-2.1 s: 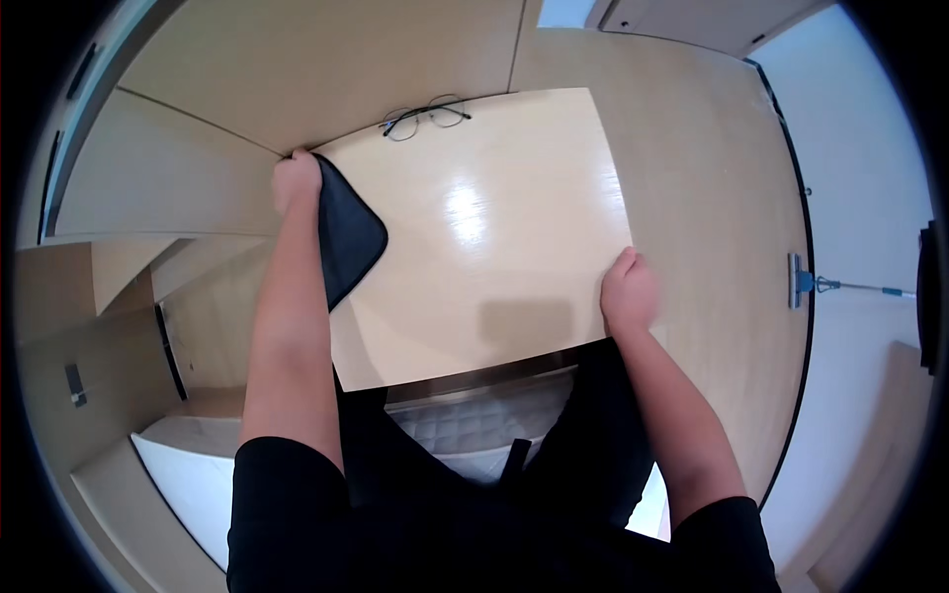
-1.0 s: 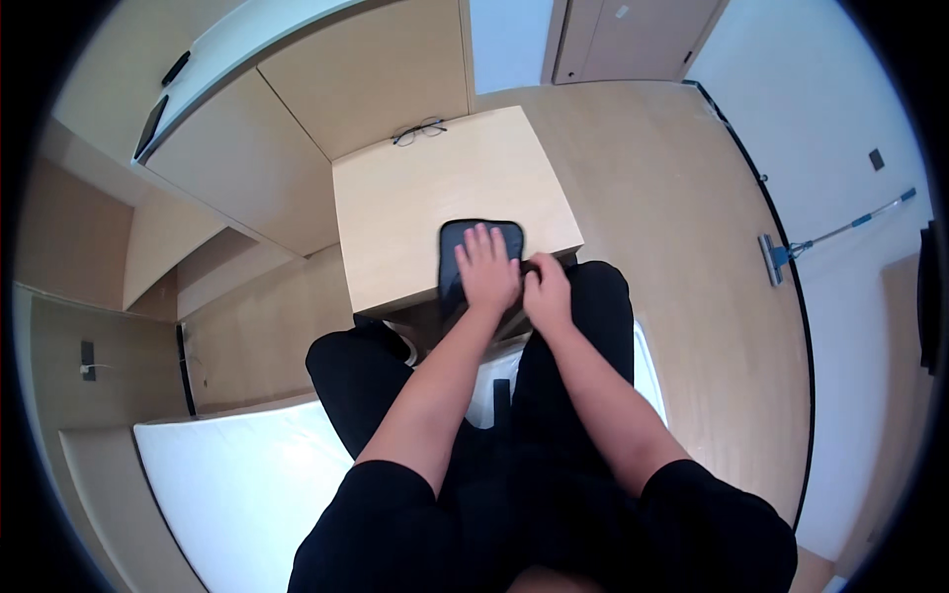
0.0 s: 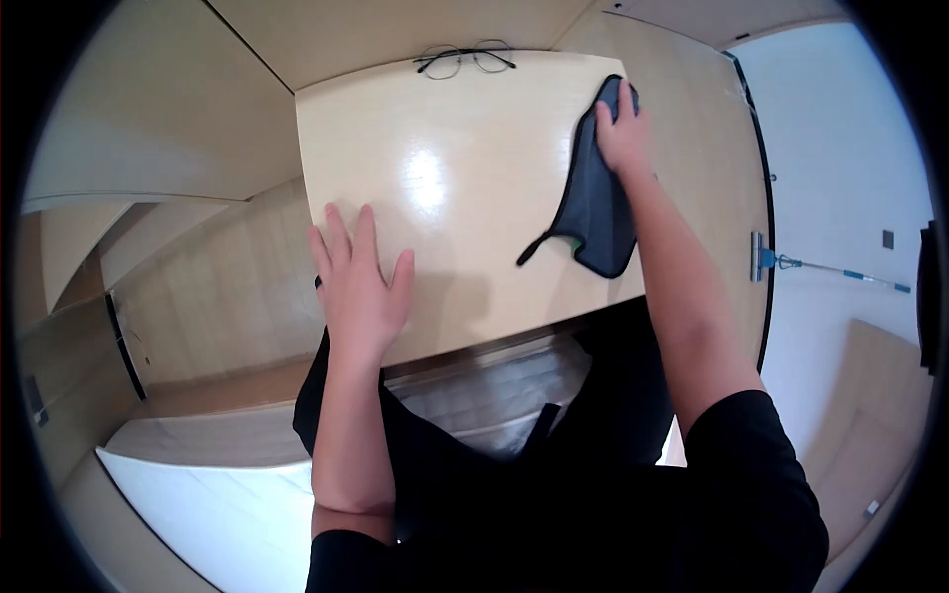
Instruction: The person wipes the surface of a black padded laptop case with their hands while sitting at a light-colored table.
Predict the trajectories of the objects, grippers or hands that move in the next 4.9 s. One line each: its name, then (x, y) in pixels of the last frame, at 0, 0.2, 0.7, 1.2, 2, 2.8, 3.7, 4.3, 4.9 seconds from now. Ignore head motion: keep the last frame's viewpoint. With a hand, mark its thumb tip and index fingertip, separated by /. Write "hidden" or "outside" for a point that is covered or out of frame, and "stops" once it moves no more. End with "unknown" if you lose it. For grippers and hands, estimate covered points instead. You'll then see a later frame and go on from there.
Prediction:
dark gray cleaning cloth with black trim: (602, 185) (607, 153) (597, 161) (564, 239) (360, 181) (598, 241) (585, 144) (504, 253) (377, 176)
left hand: (398, 254)/(356, 208) (365, 239)/(312, 206) (350, 216)/(326, 199) (365, 213)/(344, 197) (321, 206)/(298, 195) (357, 223)/(327, 205) (364, 223)/(309, 211) (349, 204)/(326, 196) (359, 204)/(333, 212)
right hand: (598, 104)/(627, 81) (604, 67)/(627, 55) (611, 132)/(618, 93) (549, 202)/(583, 165) (313, 184)/(313, 119) (594, 198)/(628, 163) (596, 105)/(625, 80) (467, 238)/(500, 184) (312, 147)/(323, 89)

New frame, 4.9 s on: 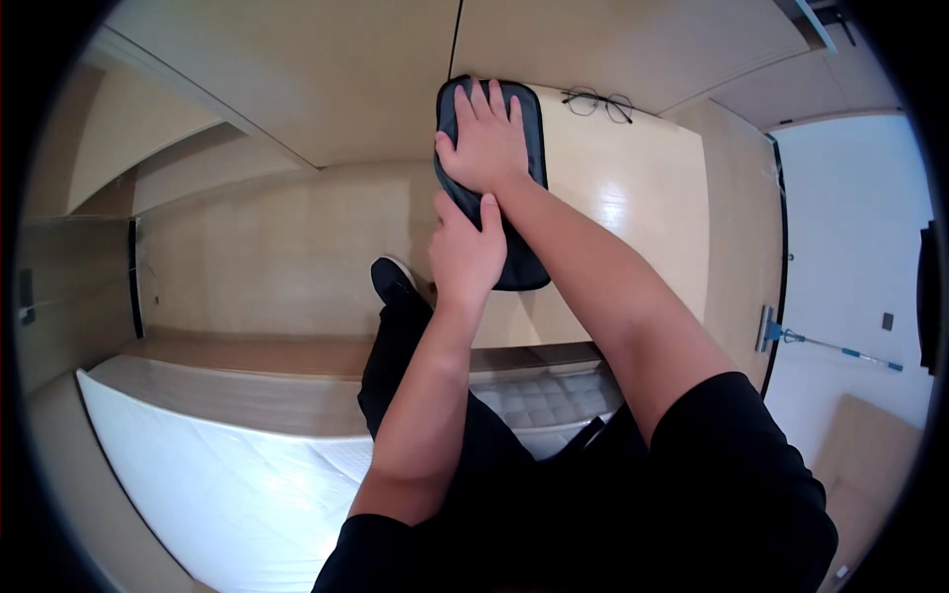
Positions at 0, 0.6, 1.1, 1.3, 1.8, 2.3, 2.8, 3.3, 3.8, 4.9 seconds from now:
dark gray cleaning cloth with black trim: (495, 178) (499, 281) (653, 289) (647, 276) (648, 196) (660, 205) (591, 280) (483, 222) (501, 202) (577, 252)
left hand: (490, 197)/(451, 197) (529, 246)/(491, 207) (506, 258)/(484, 215) (432, 220)/(412, 206) (425, 241)/(420, 242) (446, 230)/(435, 233) (444, 195)/(456, 204) (459, 190)/(431, 179) (444, 190)/(417, 173) (437, 190)/(450, 196)
right hand: (442, 132)/(465, 84) (459, 304)/(457, 257) (645, 272)/(674, 243) (649, 248)/(678, 220) (665, 134)/(692, 127) (657, 170)/(687, 153) (565, 261)/(600, 221) (432, 177)/(456, 123) (469, 166)/(489, 116) (544, 236)/(576, 183)

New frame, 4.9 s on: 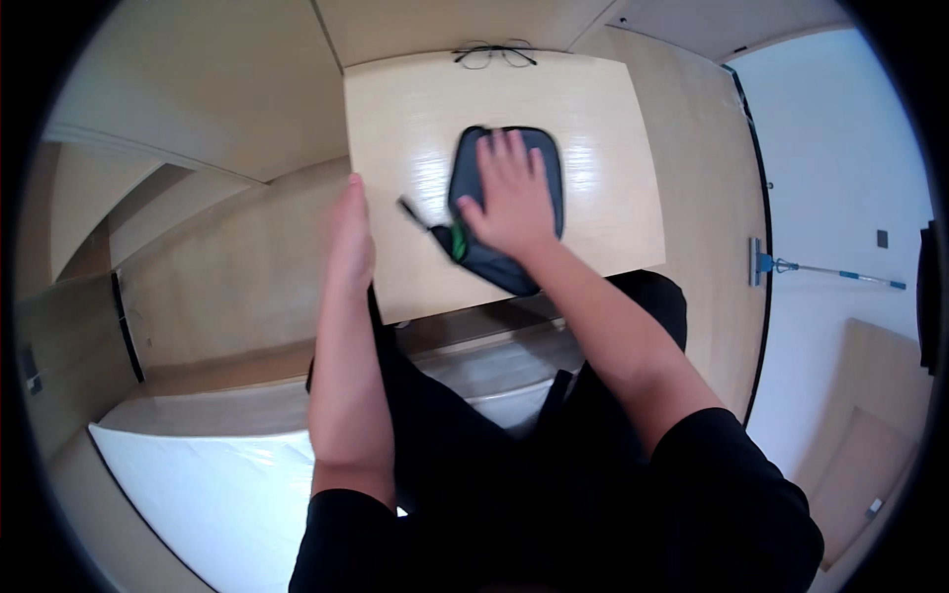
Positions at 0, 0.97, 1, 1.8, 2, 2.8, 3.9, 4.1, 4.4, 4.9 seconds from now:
dark gray cleaning cloth with black trim: (503, 208) (602, 220) (604, 216) (595, 121) (587, 124) (487, 260) (365, 141) (377, 141) (398, 249) (410, 275)
left hand: (349, 178)/(370, 181) (368, 193)/(342, 190) (363, 190)/(335, 188) (377, 206)/(353, 206) (375, 206)/(354, 209) (517, 277)/(492, 238) (326, 73)/(316, 91) (338, 93)/(323, 117) (362, 210)/(352, 236) (371, 239)/(365, 257)
right hand: (465, 198)/(487, 139) (592, 197)/(623, 163) (591, 190)/(623, 157) (588, 46)/(603, 33) (582, 70)/(602, 50) (500, 265)/(486, 224) (623, 214)/(645, 195) (623, 212)/(646, 196) (624, 204)/(646, 192) (628, 197)/(643, 196)

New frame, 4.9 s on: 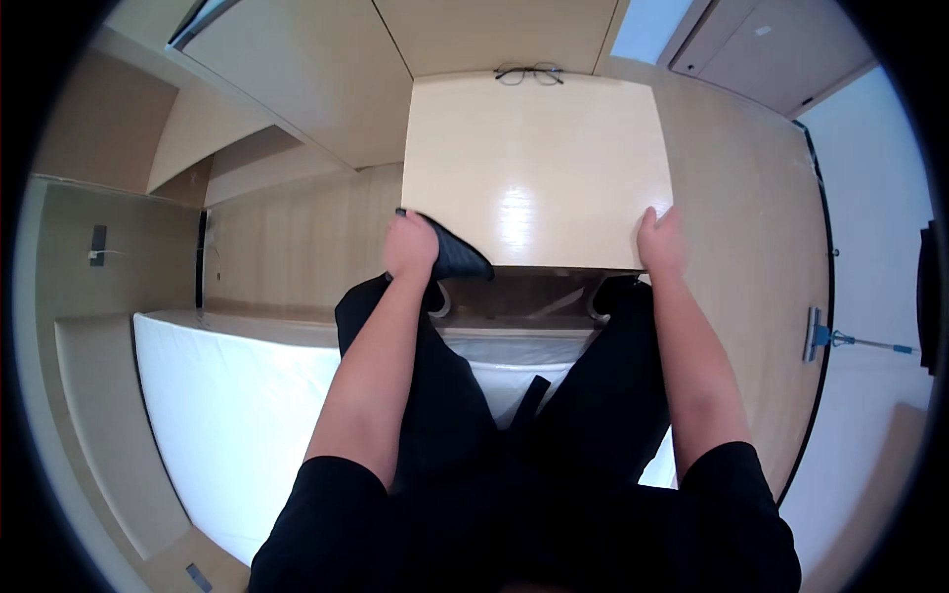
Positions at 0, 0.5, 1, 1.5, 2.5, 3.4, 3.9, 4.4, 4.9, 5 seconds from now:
dark gray cleaning cloth with black trim: (442, 252) (430, 164) (428, 145) (471, 228) (445, 136) (439, 247) (433, 200) (409, 153) (480, 230) (470, 231)
left hand: (413, 213)/(408, 230) (406, 101)/(400, 120) (414, 90)/(401, 102) (509, 222)/(496, 181) (415, 81)/(397, 95) (431, 224)/(388, 209) (416, 130)/(394, 139) (402, 93)/(383, 100) (519, 233)/(518, 188) (506, 237)/(504, 191)
right hand: (650, 210)/(670, 215) (648, 226)/(670, 220) (644, 224)/(669, 219) (646, 213)/(670, 213) (644, 230)/(669, 226) (646, 208)/(665, 214) (646, 220)/(668, 225) (635, 223)/(657, 226) (641, 208)/(660, 217) (643, 208)/(663, 217)

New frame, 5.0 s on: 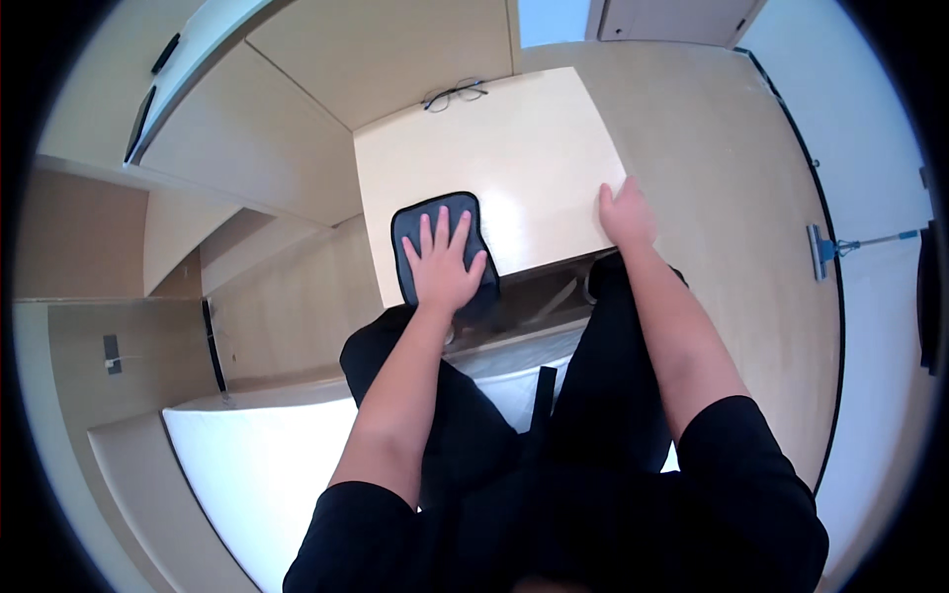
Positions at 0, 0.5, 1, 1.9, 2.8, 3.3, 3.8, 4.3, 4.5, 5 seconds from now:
dark gray cleaning cloth with black trim: (445, 258) (409, 212) (404, 174) (424, 248) (403, 228) (442, 267) (507, 257) (555, 209) (567, 161) (568, 152)
left hand: (479, 255)/(465, 213) (375, 152)/(350, 163) (408, 138)/(376, 130) (396, 195)/(361, 189) (370, 195)/(363, 214) (481, 254)/(446, 230) (449, 255)/(454, 222) (404, 214)/(375, 199) (394, 219)/(368, 209) (388, 210)/(382, 215)
right hand: (602, 188)/(626, 190) (609, 199)/(632, 197) (604, 202)/(627, 195) (612, 191)/(636, 197) (609, 196)/(633, 197) (597, 204)/(613, 182) (488, 293)/(487, 253) (539, 143)/(562, 110) (542, 96)/(560, 68) (554, 108)/(558, 78)

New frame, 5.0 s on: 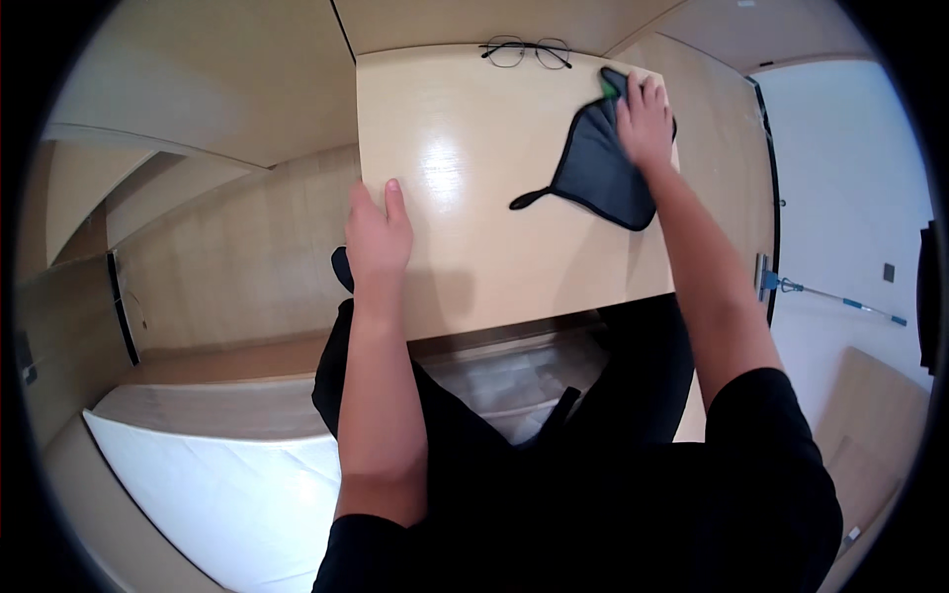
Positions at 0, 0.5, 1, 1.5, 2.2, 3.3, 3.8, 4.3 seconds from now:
dark gray cleaning cloth with black trim: (611, 154) (561, 259) (477, 193) (467, 193) (567, 250) (579, 195) (589, 245) (539, 255)
left hand: (391, 183)/(374, 185) (393, 180)/(374, 188) (412, 177)/(379, 190) (412, 182)/(374, 185) outside (832, 499)/(855, 482) (780, 585)/(808, 564) (779, 572)/(809, 551)
right hand: (615, 102)/(631, 71) (536, 256)/(554, 192) (411, 129)/(402, 77) (448, 162)/(446, 119) (556, 246)/(587, 205) (570, 119)/(589, 83) (575, 222)/(599, 183) (510, 250)/(524, 196)

